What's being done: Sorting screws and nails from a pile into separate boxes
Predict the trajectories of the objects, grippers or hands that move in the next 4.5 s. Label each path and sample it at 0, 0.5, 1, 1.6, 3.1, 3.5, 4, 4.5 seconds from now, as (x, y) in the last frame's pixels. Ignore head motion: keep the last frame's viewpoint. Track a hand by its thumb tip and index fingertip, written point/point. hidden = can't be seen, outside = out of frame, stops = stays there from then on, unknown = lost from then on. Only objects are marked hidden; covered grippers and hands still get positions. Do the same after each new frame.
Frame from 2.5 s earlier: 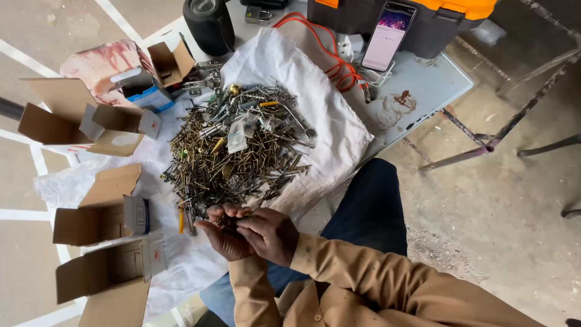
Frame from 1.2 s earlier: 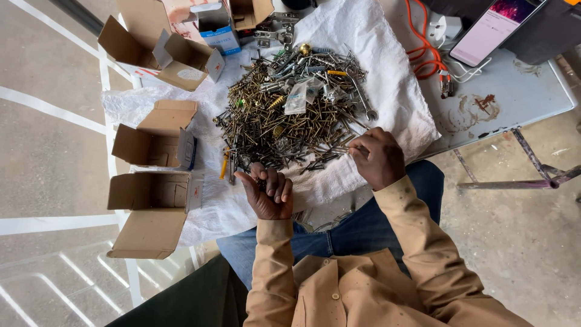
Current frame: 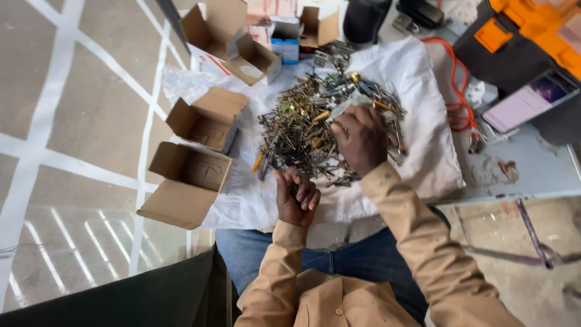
handful of brass screws: (295, 189) (293, 188) (293, 188) (293, 187) hidden hidden (327, 165) (326, 167)
left hand: (273, 174)/(297, 181) (270, 175)/(295, 182) (271, 173)/(297, 181) (273, 178)/(297, 182) (323, 147)/(326, 159) (335, 150)/(332, 157) (309, 176)/(310, 170) (237, 175)/(221, 173)
right hand: (333, 125)/(338, 120) (295, 137)/(295, 127) (304, 155)/(304, 139) (343, 126)/(334, 120) (307, 159)/(308, 164) (317, 147)/(306, 158) (332, 146)/(319, 156) (322, 145)/(308, 160)

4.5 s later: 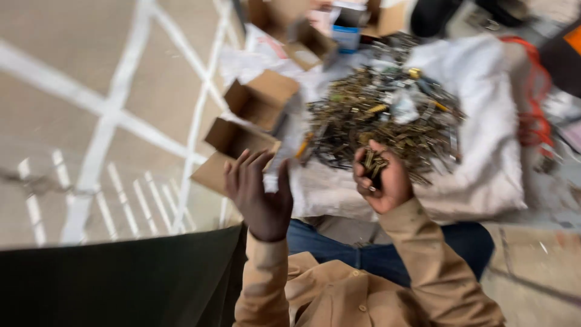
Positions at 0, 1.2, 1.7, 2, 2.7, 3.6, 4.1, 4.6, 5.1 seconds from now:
open brown cardboard box with long lid: (236, 149) (240, 155) (249, 156) stops
handful of brass screws: (373, 164) hidden (267, 162) stops
single long brass screw: hidden hidden hidden hidden hidden (366, 163) (352, 167) (269, 149) (269, 141)
left hand: (288, 160)/(274, 155) (260, 187)/(269, 184) (322, 207)/(328, 204) (326, 168)/(322, 161) (323, 152)/(322, 151) (354, 172)/(350, 168) (360, 173)/(354, 167) (325, 154)/(330, 153) (286, 166)/(289, 165)
right hand: (373, 142)/(357, 155) (244, 168)/(249, 165) (349, 161)/(351, 152) (373, 151)/(373, 145) (378, 158)/(379, 156) (382, 163)/(384, 156) (354, 177)/(353, 170) (282, 150)/(276, 153) (277, 144)/(278, 143)

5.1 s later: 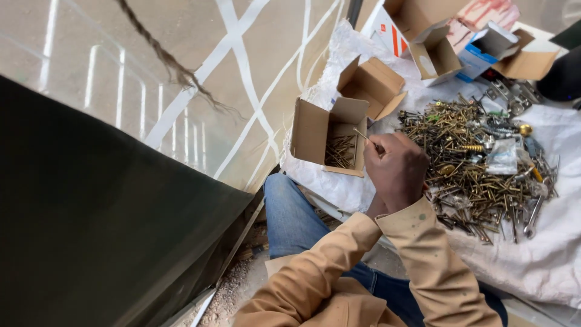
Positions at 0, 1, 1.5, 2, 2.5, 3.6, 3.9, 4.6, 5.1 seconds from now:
left hand: (364, 166)/(366, 166) (447, 216)/(442, 211) (457, 224)/(451, 222) (446, 236)/(448, 237) (448, 235)/(450, 237) (452, 231)/(448, 228) (451, 227)/(450, 222) (418, 202)/(419, 204) (415, 198)/(417, 193)
right hand: (368, 142)/(371, 141) (457, 215)/(463, 214) (466, 234)/(476, 227) (475, 238)/(483, 231) (480, 229)/(481, 231) (510, 240)/(508, 234) (444, 227)/(445, 222) (473, 222)/(472, 221) (483, 227)/(482, 223)

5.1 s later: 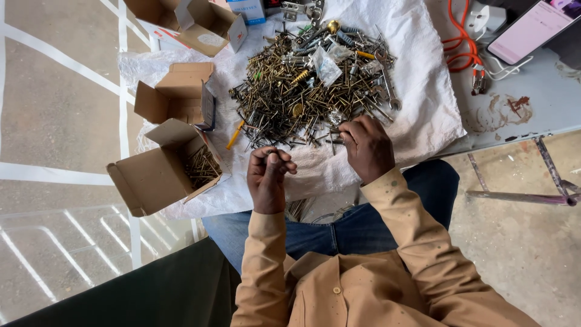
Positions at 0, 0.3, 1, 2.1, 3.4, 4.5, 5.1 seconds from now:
handful of black screws: hidden (295, 148) (301, 146) (278, 141) (264, 156) (275, 170) (269, 164)
left hand: (271, 156)/(272, 150) (301, 151)/(300, 134) (309, 148)/(308, 137) (283, 144)/(286, 135) (275, 153)/(274, 147) (242, 154)/(271, 166) (264, 150)/(269, 147)
right hand: (343, 132)/(340, 130) (340, 135)/(340, 128) (322, 139)/(324, 141) (349, 134)/(347, 125) (296, 150)/(300, 142) (336, 147)/(337, 141) (341, 142)/(338, 136)

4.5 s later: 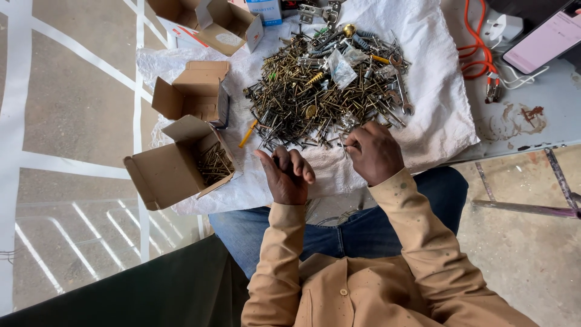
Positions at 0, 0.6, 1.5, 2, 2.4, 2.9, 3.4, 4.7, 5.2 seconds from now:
handful of black screws: (289, 171) (283, 164) (285, 170) (285, 174) (283, 172) (281, 169) (278, 166) stops
left hand: (258, 153)/(286, 167) (279, 151)/(284, 148) (255, 148)/(281, 168) (249, 153)/(278, 177) (250, 154)/(277, 174) (268, 146)/(278, 168) (251, 148)/(276, 168) (250, 154)/(281, 157) (251, 153)/(282, 155)
right hand: (349, 150)/(351, 145) (355, 146)/(352, 140) (277, 173)/(271, 161) (349, 151)/(352, 146) (351, 143)/(354, 147) (346, 147)/(347, 142) (343, 132)/(342, 130) (329, 151)/(332, 146) (339, 138)/(337, 134)

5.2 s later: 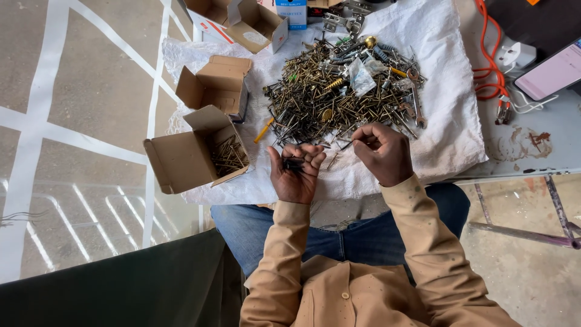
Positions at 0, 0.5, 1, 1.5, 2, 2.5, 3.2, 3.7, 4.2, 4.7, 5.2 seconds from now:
left hand: (268, 150)/(298, 154) (271, 149)/(302, 136) (271, 150)/(301, 142) (265, 151)/(293, 166) (267, 151)/(288, 175) (265, 150)/(293, 165) (268, 149)/(297, 137) (267, 153)/(296, 155) (265, 153)/(294, 164) (267, 151)/(297, 162) (268, 149)/(298, 161)
right hand: (356, 143)/(355, 139) (305, 157)/(300, 154) (300, 162)/(306, 161) (330, 147)/(330, 147) (323, 153)/(327, 146) (329, 148)/(333, 146) (325, 142)/(324, 143) (330, 128)/(328, 134) (314, 142)/(316, 137) (335, 134)/(334, 130) (321, 153)/(326, 146)

